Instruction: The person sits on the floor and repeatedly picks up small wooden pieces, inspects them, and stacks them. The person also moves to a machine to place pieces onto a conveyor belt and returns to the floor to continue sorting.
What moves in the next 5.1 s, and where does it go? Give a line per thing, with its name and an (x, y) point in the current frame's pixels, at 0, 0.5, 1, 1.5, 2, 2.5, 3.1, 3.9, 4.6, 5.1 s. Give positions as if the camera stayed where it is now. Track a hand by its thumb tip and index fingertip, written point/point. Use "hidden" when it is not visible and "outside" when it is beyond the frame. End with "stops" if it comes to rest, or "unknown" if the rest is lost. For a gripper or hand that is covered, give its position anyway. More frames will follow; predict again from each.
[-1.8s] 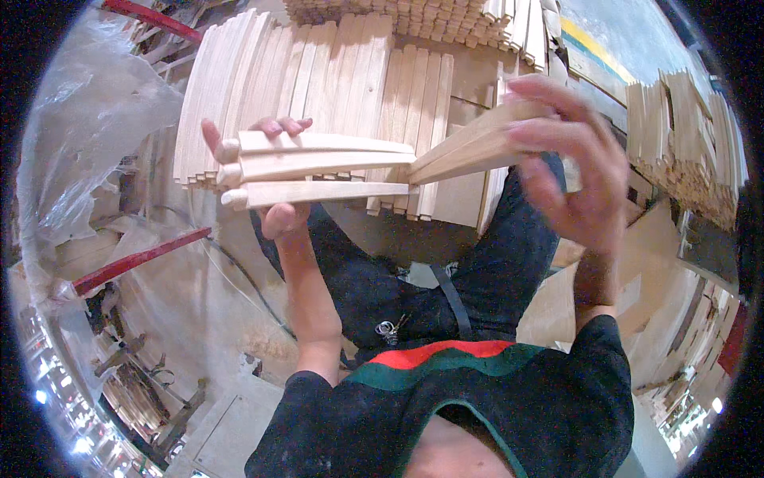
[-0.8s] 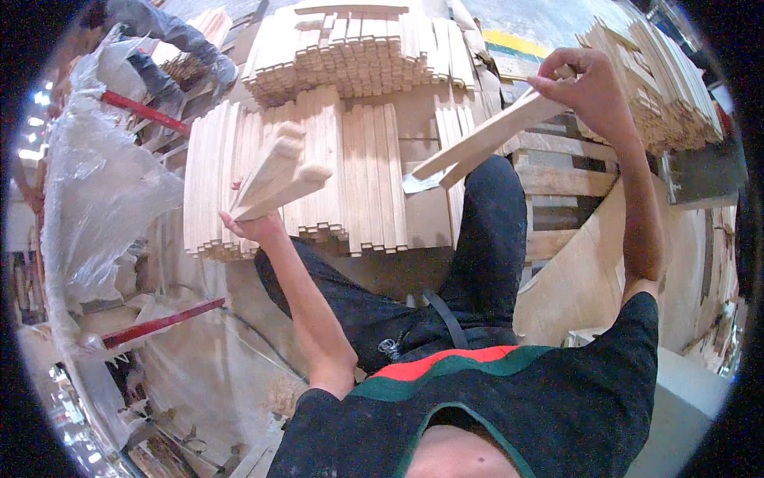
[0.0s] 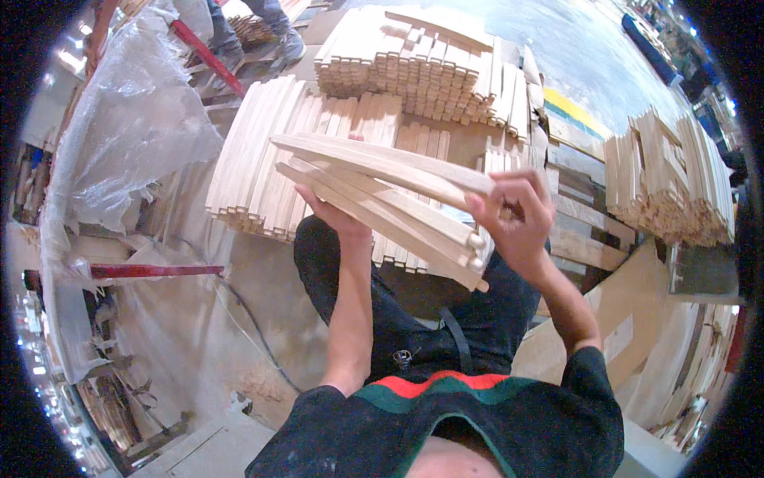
bundle of curved wooden slats: (382, 217) (389, 200) (444, 209) (479, 209) (456, 214) (443, 213) (434, 236) (420, 218) (429, 222) (387, 252)
left hand: (292, 194)/(322, 145) (311, 179)/(354, 138) (381, 169)/(410, 157) (454, 222)/(450, 198) (359, 206)/(377, 177) (450, 237)/(448, 191) (440, 258)/(431, 210) (404, 213)/(355, 193) (472, 260)/(355, 201) (428, 258)/(361, 221)
right hand: (469, 203)/(492, 197) (474, 270)/(481, 218) (502, 302)/(520, 226) (487, 244)/(481, 174) (440, 232)/(445, 201) (439, 238)/(437, 188) (429, 256)/(429, 215) (415, 244)/(423, 208) (414, 242)/(434, 202) (417, 268)/(386, 212)

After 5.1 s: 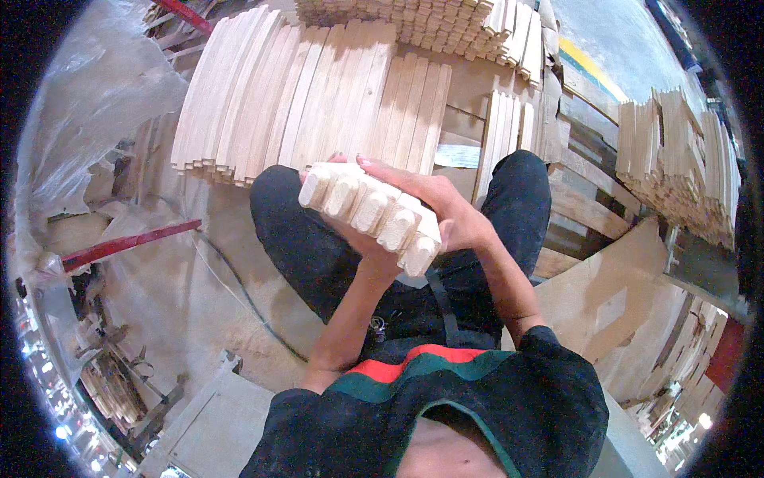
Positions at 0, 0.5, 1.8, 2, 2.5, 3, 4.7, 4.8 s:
bundle of curved wooden slats: (372, 213) (335, 222) (380, 196) (355, 206) (365, 215) (371, 208) hidden hidden
bundle of curved wooden slats: (504, 134) (504, 134) (504, 134) (504, 134) (503, 146) (510, 149) hidden hidden
left hand: (422, 219)/(340, 171) (417, 234)/(370, 178) (314, 215)/(347, 135) (264, 226)/(336, 135) (310, 210)/(375, 175) (331, 207)/(378, 181) unknown
right hand: (410, 235)/(370, 163) (393, 239)/(363, 164) (523, 145)/(509, 119) (553, 164)/(556, 169) (504, 175)/(519, 178) (478, 179)/(519, 166) unknown

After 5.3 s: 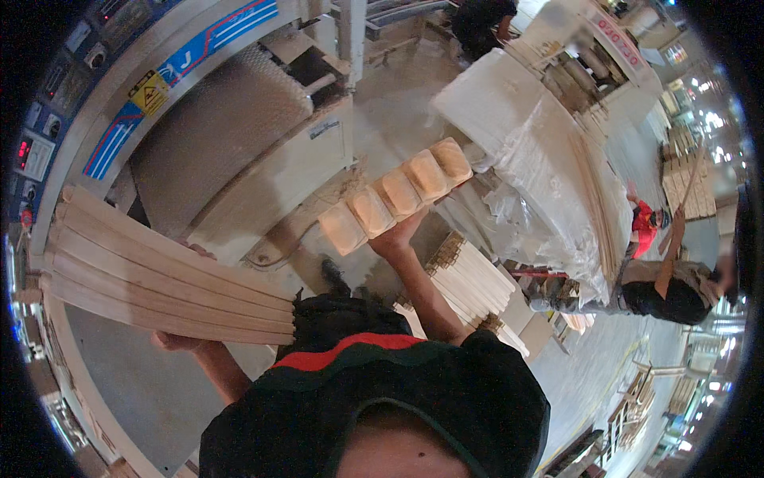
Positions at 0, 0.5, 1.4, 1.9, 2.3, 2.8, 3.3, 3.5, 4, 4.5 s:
bundle of curved wooden slats: (161, 282) (139, 290) (164, 331) (178, 330) (154, 260) (246, 198) (267, 198) (268, 195) (261, 152) (257, 114)
bundle of curved wooden slats: (396, 196) (280, 149) (237, 101) (234, 87) (224, 81) stops
left hand: (160, 329)/(170, 250) (168, 340)/(171, 291) (200, 361)/(203, 333) (211, 363)/(205, 334) (199, 312)/(180, 276) (262, 245)/(206, 182) (280, 246)/(217, 178) (283, 244)/(217, 175) (285, 143)/(229, 144) (254, 107)/(217, 119)
right hand: (355, 217)/(414, 181) (280, 179)/(309, 135) (231, 113)/(248, 82) (229, 111)/(243, 82) (278, 281)/(239, 238) (274, 214)/(261, 219) (273, 217)/(262, 230) (277, 216)/(265, 230) (308, 237)/(303, 256) (298, 160)/(278, 168)

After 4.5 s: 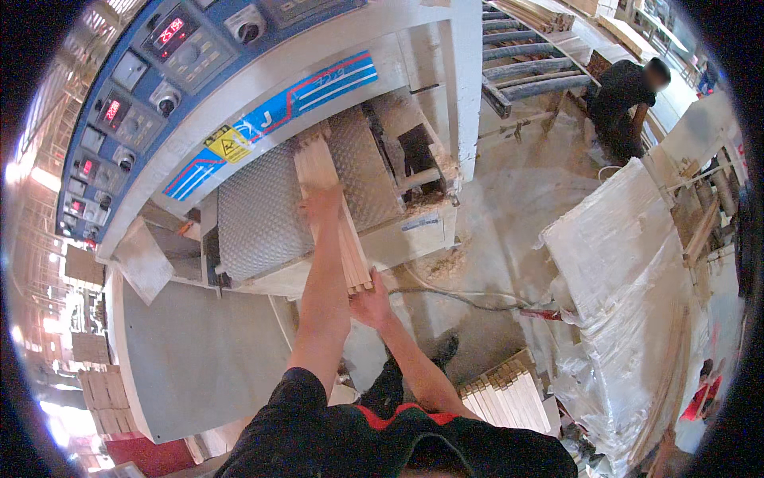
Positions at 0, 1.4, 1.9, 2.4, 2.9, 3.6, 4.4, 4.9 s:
bundle of curved wooden slats: (332, 215) (317, 172) (322, 166) (328, 161) (319, 164) hidden hidden hidden
left hand: (344, 187)/(303, 187) (329, 205)/(299, 199) (338, 209)/(306, 199) (348, 193)/(319, 185) (395, 227)/(387, 203) (426, 420)/(436, 418) (467, 406)/(464, 395) (466, 401)/(462, 392)
right hand: (371, 271)/(347, 274) (408, 276)/(386, 273) (473, 363)/(461, 361) (466, 382)/(458, 381) (426, 402)/(425, 399) (371, 430)/(368, 425) (443, 414)/(438, 413) (453, 413)/(446, 413)

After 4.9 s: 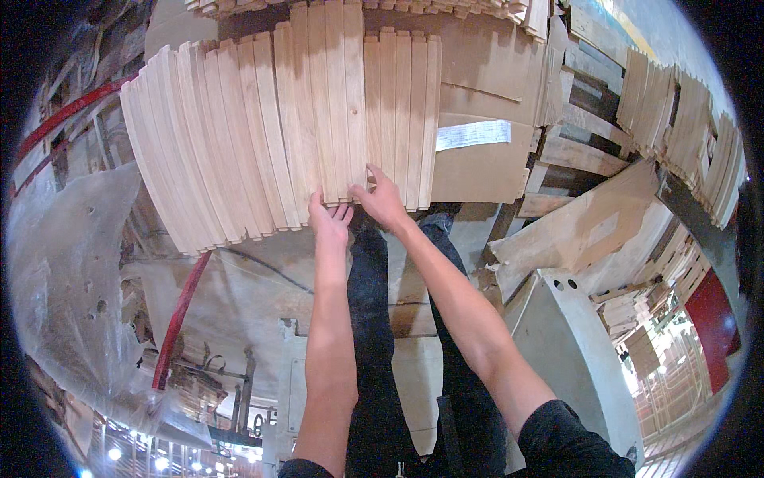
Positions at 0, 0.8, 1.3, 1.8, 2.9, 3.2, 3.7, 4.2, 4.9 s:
bundle of curved wooden slats: (401, 115) (401, 115) (401, 115) (404, 153) (415, 163) (415, 157) (415, 139) (420, 119) (412, 121)
left hand: (317, 189)/(325, 192) (313, 182)/(307, 193) (384, 200)/(379, 196) (394, 200)/(380, 197) (396, 197)/(391, 197) (403, 194)/(393, 188) (398, 193)/(388, 188) (410, 192)/(397, 188) (406, 180)/(395, 179)
right hand: (352, 187)/(371, 168) (401, 202)/(446, 177) (393, 203)/(439, 180) (410, 195)/(425, 186) (415, 203)/(423, 188) (419, 202)/(428, 185) (419, 203)/(430, 186) (419, 197)/(436, 187) (423, 190)/(437, 181)

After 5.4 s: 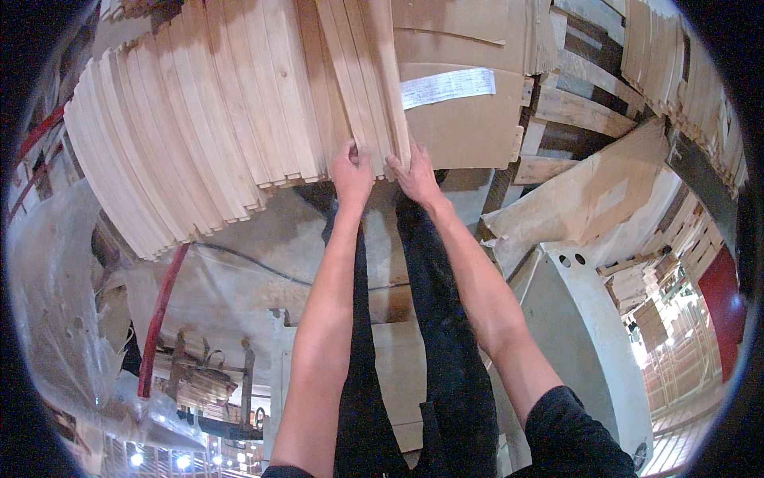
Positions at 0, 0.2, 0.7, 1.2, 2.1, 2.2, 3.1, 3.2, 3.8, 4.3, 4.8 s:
bundle of curved wooden slats: (365, 81) (357, 79) (364, 79) (363, 82) (367, 149) (355, 171) hidden hidden hidden hidden hidden
left hand: (367, 146)/(359, 144) (360, 150)/(353, 146) (361, 150)/(352, 144) (347, 154)/(355, 154) (292, 159)/(370, 131) (259, 180)/(390, 100) unknown
right hand: (388, 158)/(408, 124) (384, 156)/(401, 123) (396, 151)/(412, 123) (378, 160)/(417, 125) (375, 255)/(443, 200) (384, 301)/(463, 240) unknown

